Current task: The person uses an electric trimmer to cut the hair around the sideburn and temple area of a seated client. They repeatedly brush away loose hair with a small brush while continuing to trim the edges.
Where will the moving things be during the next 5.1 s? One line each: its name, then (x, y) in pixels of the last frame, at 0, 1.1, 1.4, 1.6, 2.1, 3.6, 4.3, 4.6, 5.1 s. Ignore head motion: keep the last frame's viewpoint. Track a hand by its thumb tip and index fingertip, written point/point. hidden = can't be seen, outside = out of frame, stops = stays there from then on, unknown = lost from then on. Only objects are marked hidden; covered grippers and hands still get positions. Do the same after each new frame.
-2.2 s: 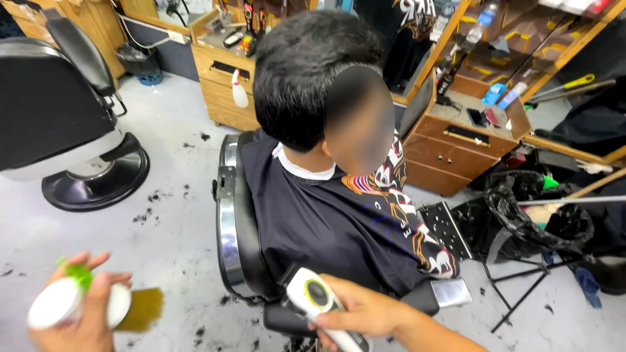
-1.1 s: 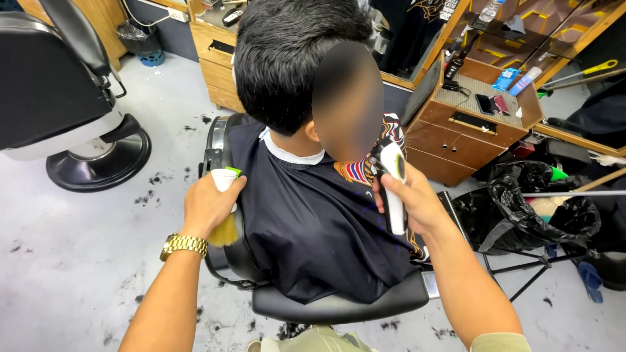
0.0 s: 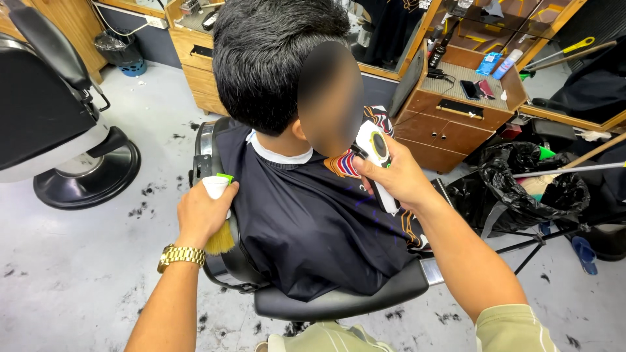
white electric hair trimmer: (376, 164) (369, 173) (373, 168) (371, 167) (366, 146) (367, 148) (363, 144) (363, 144) (369, 148)
right hand: (351, 159)/(361, 157) (349, 169)/(352, 165) (368, 149)/(358, 157) (361, 147)/(357, 145) (348, 129)/(351, 127) (348, 134)/(351, 126) (343, 131)/(345, 121) (342, 133)/(345, 121) (349, 135)/(351, 125)

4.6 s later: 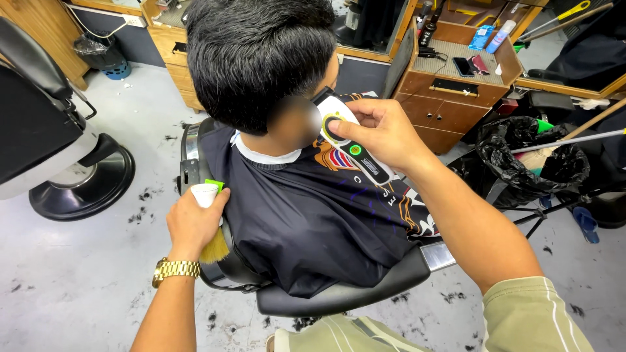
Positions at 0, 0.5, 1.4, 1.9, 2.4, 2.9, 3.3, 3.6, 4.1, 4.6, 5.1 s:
right hand: (327, 129)/(329, 115) (334, 130)/(336, 119) (329, 128)/(332, 115) (333, 132)/(335, 121) (329, 131)/(330, 117) (334, 137)/(336, 127) (327, 136)/(327, 124) (328, 137)/(328, 128) (331, 133)/(331, 124) (328, 133)/(327, 126) (330, 137)/(329, 132)

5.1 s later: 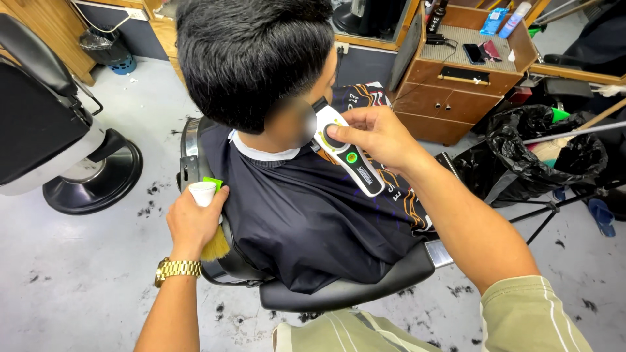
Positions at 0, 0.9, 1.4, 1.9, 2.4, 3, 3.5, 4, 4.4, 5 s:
right hand: (327, 135)/(326, 130) (328, 126)/(326, 124) (328, 121)/(324, 124) (330, 131)/(328, 131) (329, 121)/(325, 122) (332, 120)/(328, 125) (332, 128)/(328, 132) (333, 117)/(329, 120) (334, 125)/(333, 126) (329, 125)/(328, 120)

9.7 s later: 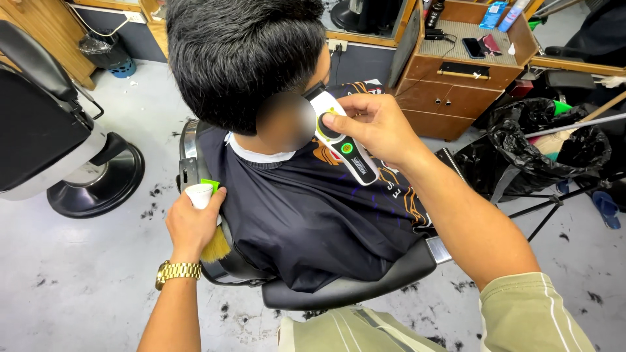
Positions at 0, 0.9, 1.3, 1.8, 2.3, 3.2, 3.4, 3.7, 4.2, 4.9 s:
right hand: (320, 121)/(322, 111) (322, 117)/(324, 112) (325, 123)/(328, 118) (325, 117)/(328, 113) (332, 123)/(334, 117) (327, 126)/(330, 116) (321, 125)/(324, 112) (319, 124)/(324, 113) (331, 123)/(334, 117) (331, 121)/(333, 115)

